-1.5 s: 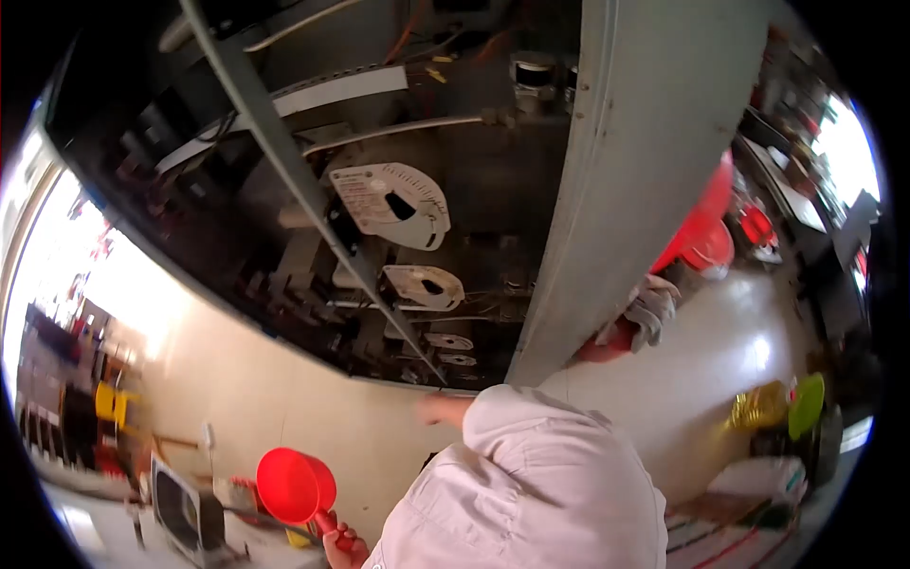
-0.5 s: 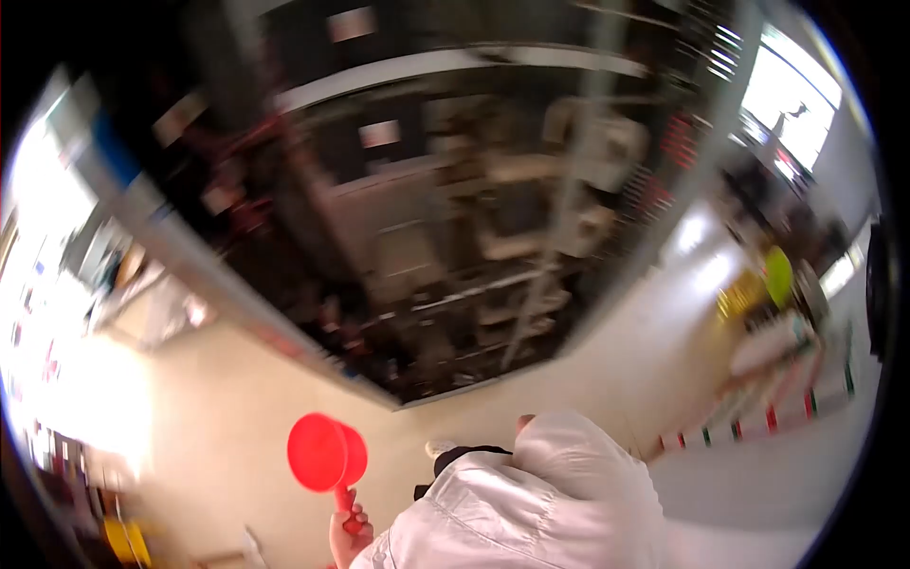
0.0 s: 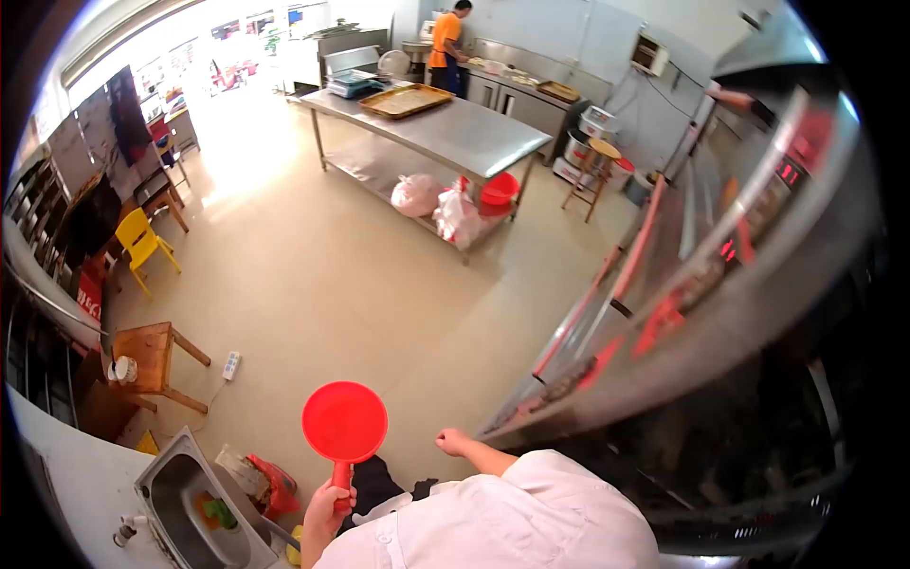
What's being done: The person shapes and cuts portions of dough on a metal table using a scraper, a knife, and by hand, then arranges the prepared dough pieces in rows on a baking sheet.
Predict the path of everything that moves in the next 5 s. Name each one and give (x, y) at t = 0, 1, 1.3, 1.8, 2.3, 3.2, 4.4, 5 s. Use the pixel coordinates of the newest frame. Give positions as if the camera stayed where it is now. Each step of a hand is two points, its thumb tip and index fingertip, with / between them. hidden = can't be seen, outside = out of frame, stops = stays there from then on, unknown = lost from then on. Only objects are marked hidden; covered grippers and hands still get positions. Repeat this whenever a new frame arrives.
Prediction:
red plastic water scoop: (344, 422) (464, 194) (496, 150) (521, 120) (531, 117) (523, 110) (499, 67) (501, 56)
left hand: (345, 491)/(350, 476) (435, 209)/(444, 217) (479, 162)/(484, 168) (520, 130)/(522, 133) (540, 126)/(539, 130) (528, 115)/(530, 116) (505, 70)/(504, 72) (509, 60)/(506, 62)
right hand: (437, 445)/(440, 446) (503, 347)/(503, 354) (534, 273)/(532, 280) (565, 257)/(562, 263) (618, 214)/(618, 217) (599, 162)/(602, 165) (529, 78)/(530, 79) (533, 80)/(537, 79)

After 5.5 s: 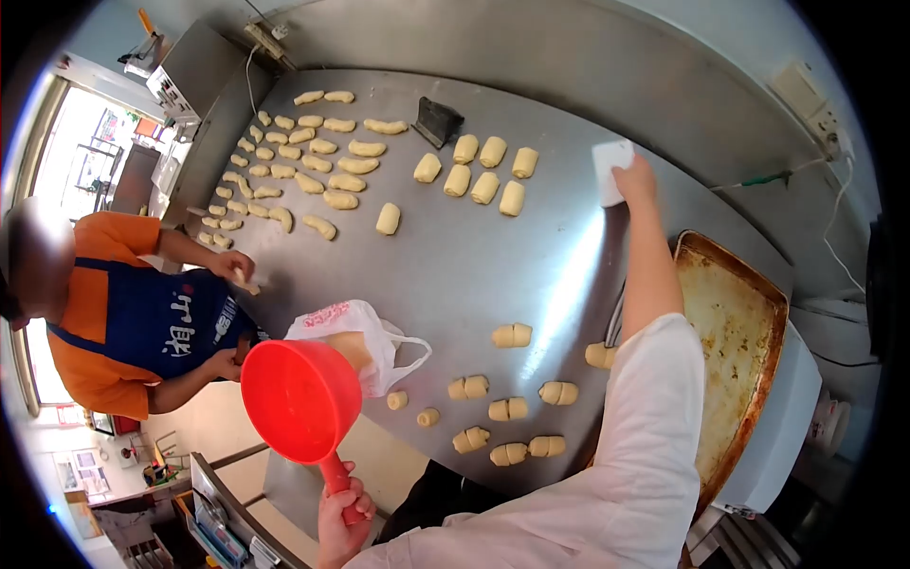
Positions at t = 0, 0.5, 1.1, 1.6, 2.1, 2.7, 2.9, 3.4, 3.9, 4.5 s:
red plastic water scoop: (300, 401) (291, 388) (264, 375) (254, 354) (294, 338) (288, 315) (278, 315) (289, 306) (526, 275) (583, 270)
white plastic dough scraper: (613, 171) (564, 222) (434, 306) (622, 286) (442, 291) (422, 275) (404, 309) (496, 343) (545, 474) (485, 463)
left hand: (350, 493)/(348, 466) (334, 482)/(334, 455) (284, 463)/(292, 441) (272, 445)/(282, 423) (292, 438)/(307, 414) (272, 413)/(288, 393) (265, 411)/(281, 391) (274, 402)/(290, 382) (453, 358)/(468, 350) (464, 399)/(476, 390)
right hand: (615, 169)/(624, 159) (566, 223)/(575, 209) (439, 317)/(454, 309) (618, 280)/(634, 283) (448, 290)/(463, 281) (429, 271)/(444, 263) (414, 309)/(429, 298) (499, 350)/(510, 335) (549, 480)/(559, 459) (490, 471)/(504, 453)

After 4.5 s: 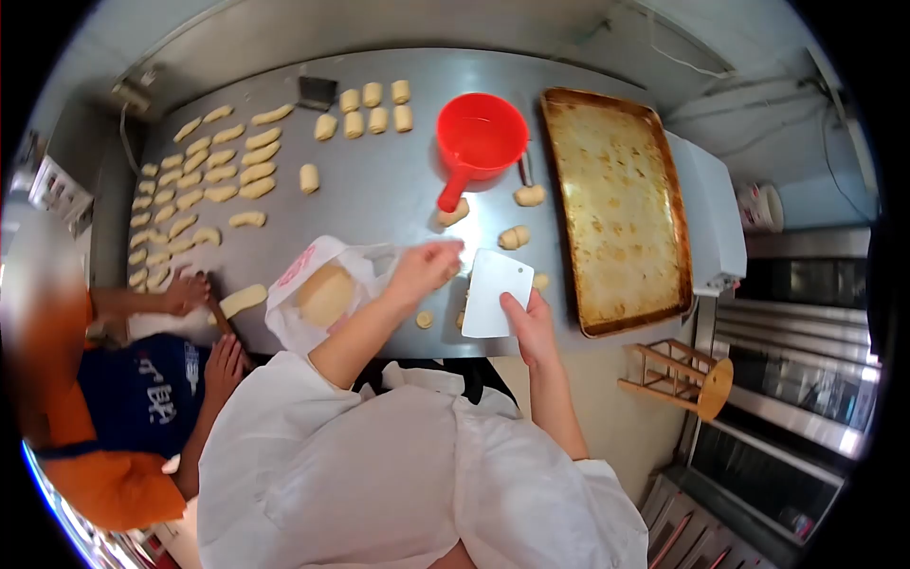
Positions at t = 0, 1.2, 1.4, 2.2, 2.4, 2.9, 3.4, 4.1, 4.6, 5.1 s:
white plastic dough scraper: (496, 294) (499, 294) (509, 292) (496, 288) (494, 288) (475, 297) (373, 205) stops
left hand: (449, 246)/(453, 242) (391, 251)/(386, 246) (396, 256)/(392, 253) (388, 261)/(389, 256) (391, 264)/(392, 260) (395, 276)/(394, 275) (355, 330)/(354, 328) (400, 324)/(399, 324) (384, 312)/(393, 310) (400, 311)/(415, 309)
right hand: (505, 297)/(504, 282) (503, 295)/(506, 288) (514, 294)/(517, 286) (499, 290)/(503, 284) (497, 290)/(500, 284) (482, 298)/(482, 289) (413, 243)/(429, 217) (424, 328)/(416, 312) (421, 329)/(414, 313) (423, 311)/(427, 294)

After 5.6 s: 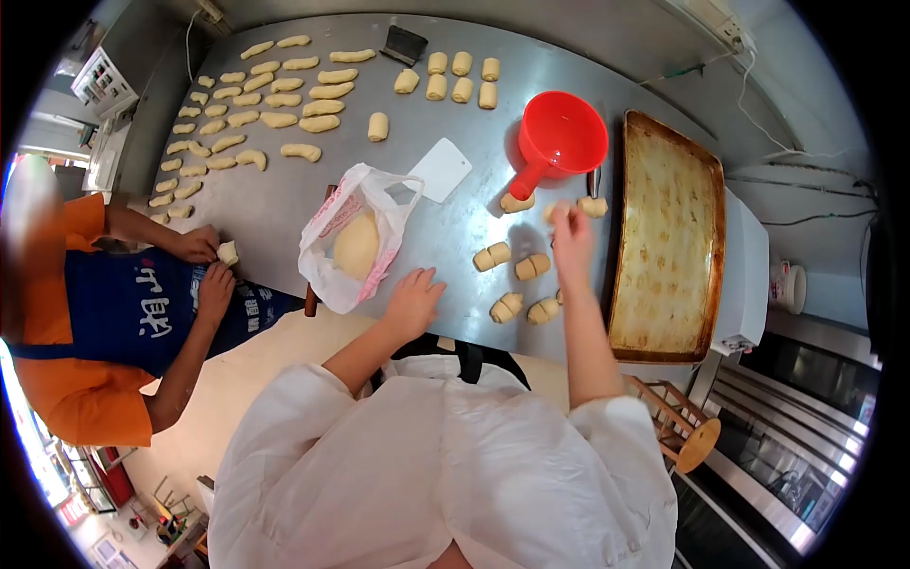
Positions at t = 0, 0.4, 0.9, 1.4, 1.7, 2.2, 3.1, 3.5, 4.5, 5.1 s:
small rolled dough half: (423, 293) (421, 296) (446, 288) (452, 273) (465, 249) (442, 280) (339, 247) (340, 236) (579, 284) hidden
small rolled dough half: (553, 213) (539, 134) (555, 132) (563, 130) (531, 182) (465, 270) (369, 218) (398, 218) (657, 326) (622, 337)
left hand: (433, 306)/(444, 282) (419, 304)/(423, 293) (434, 282)/(448, 277) (442, 270)/(455, 263) (449, 246)/(466, 236) (430, 272)/(447, 261) (347, 262)/(343, 246) (329, 236)/(335, 227) (586, 289)/(584, 275) (626, 320)/(628, 317)
right hand: (556, 207)/(556, 205) (540, 129)/(545, 125) (550, 128)/(557, 123) (568, 124)/(571, 119) (542, 177)/(535, 172) (463, 271)/(458, 253) (358, 241)/(357, 228) (399, 214)/(394, 212) (659, 330)/(657, 323) (623, 345)/(630, 336)

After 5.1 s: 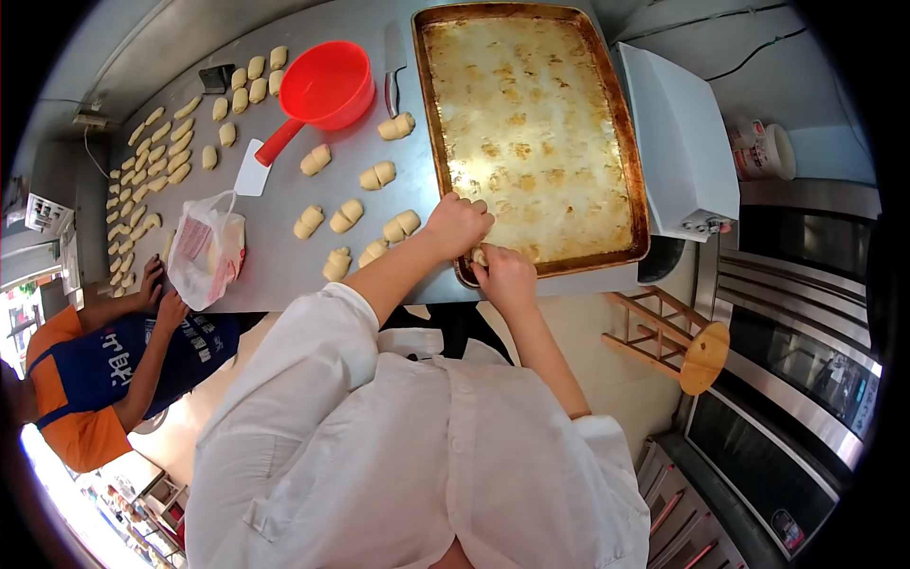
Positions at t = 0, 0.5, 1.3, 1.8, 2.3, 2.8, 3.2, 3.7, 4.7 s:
small rolled dough half: (334, 270) (334, 270) (332, 273) (287, 268) (268, 250) (273, 260) (255, 234) (240, 235) (190, 255)
small rolled dough half: (340, 257) (340, 257) (339, 266) (277, 258) (303, 214) (327, 87) (312, 88) (222, 229) (194, 232)
left hand: (478, 235)/(479, 230) (447, 242)/(463, 212) (332, 281)/(317, 265) (277, 282)/(279, 260) (260, 254)/(270, 241) (253, 260)/(264, 247) (229, 238)/(248, 223) (218, 239)/(233, 224) (174, 263)/(183, 249)
right hand: (478, 265)/(484, 252) (471, 269)/(483, 251) (340, 272)/(335, 262) (269, 273)/(270, 253) (292, 220)/(304, 195) (323, 87)/(326, 82) (304, 82)/(309, 70) (220, 237)/(217, 220) (195, 230)/(196, 223)

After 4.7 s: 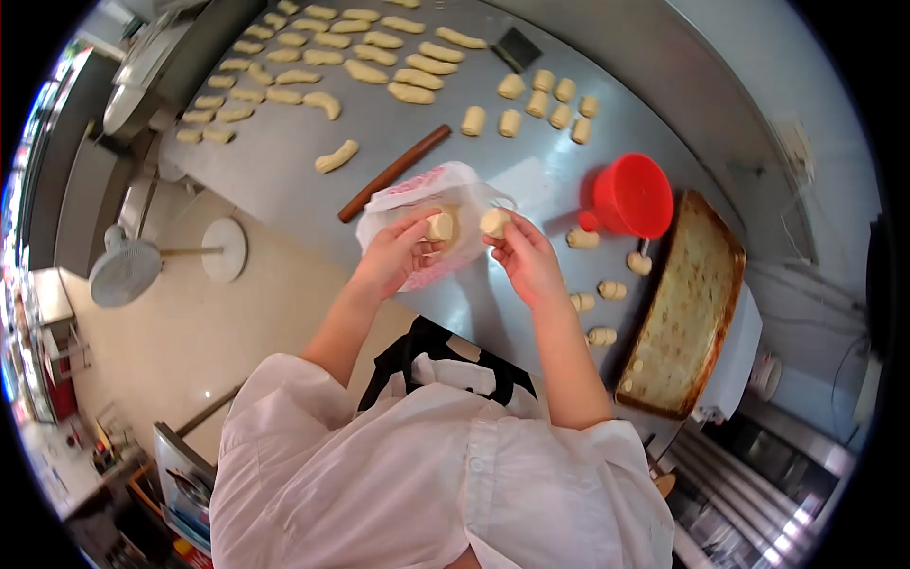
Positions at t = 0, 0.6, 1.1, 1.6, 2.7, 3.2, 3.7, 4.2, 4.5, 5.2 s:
small rolled dough half: (439, 226) (643, 377) (642, 393) (638, 389) (638, 389) (638, 389) hidden hidden hidden hidden
small rolled dough half: (493, 223) (660, 398) (660, 396) (664, 397) (659, 395) (659, 395) hidden hidden hidden hidden
small rolled dough half: (567, 347) (567, 347) (567, 347) (567, 347) (575, 355) (555, 314) (524, 326) (538, 300) (553, 267) (434, 252)
small rolled dough half: (576, 342) (576, 342) (576, 342) (576, 342) (589, 360) (581, 318) (633, 193) (651, 195) (620, 239) (461, 227)
left hand: (429, 224)/(439, 213) (648, 383)/(649, 369) (639, 397)/(647, 389) (640, 398)/(655, 382) (577, 368)/(588, 352) (566, 332)/(569, 309) (534, 332)/(533, 312) (539, 300)/(546, 284) (549, 263)/(563, 258) (434, 264)/(439, 249)
right hand: (506, 228)/(498, 213) (656, 398)/(661, 389) (654, 399)/(662, 392) (656, 396)/(670, 384) (597, 371)/(602, 355) (588, 326)/(593, 308) (641, 198)/(643, 184) (655, 199)/(658, 189) (632, 251)/(634, 231) (461, 247)/(457, 225)

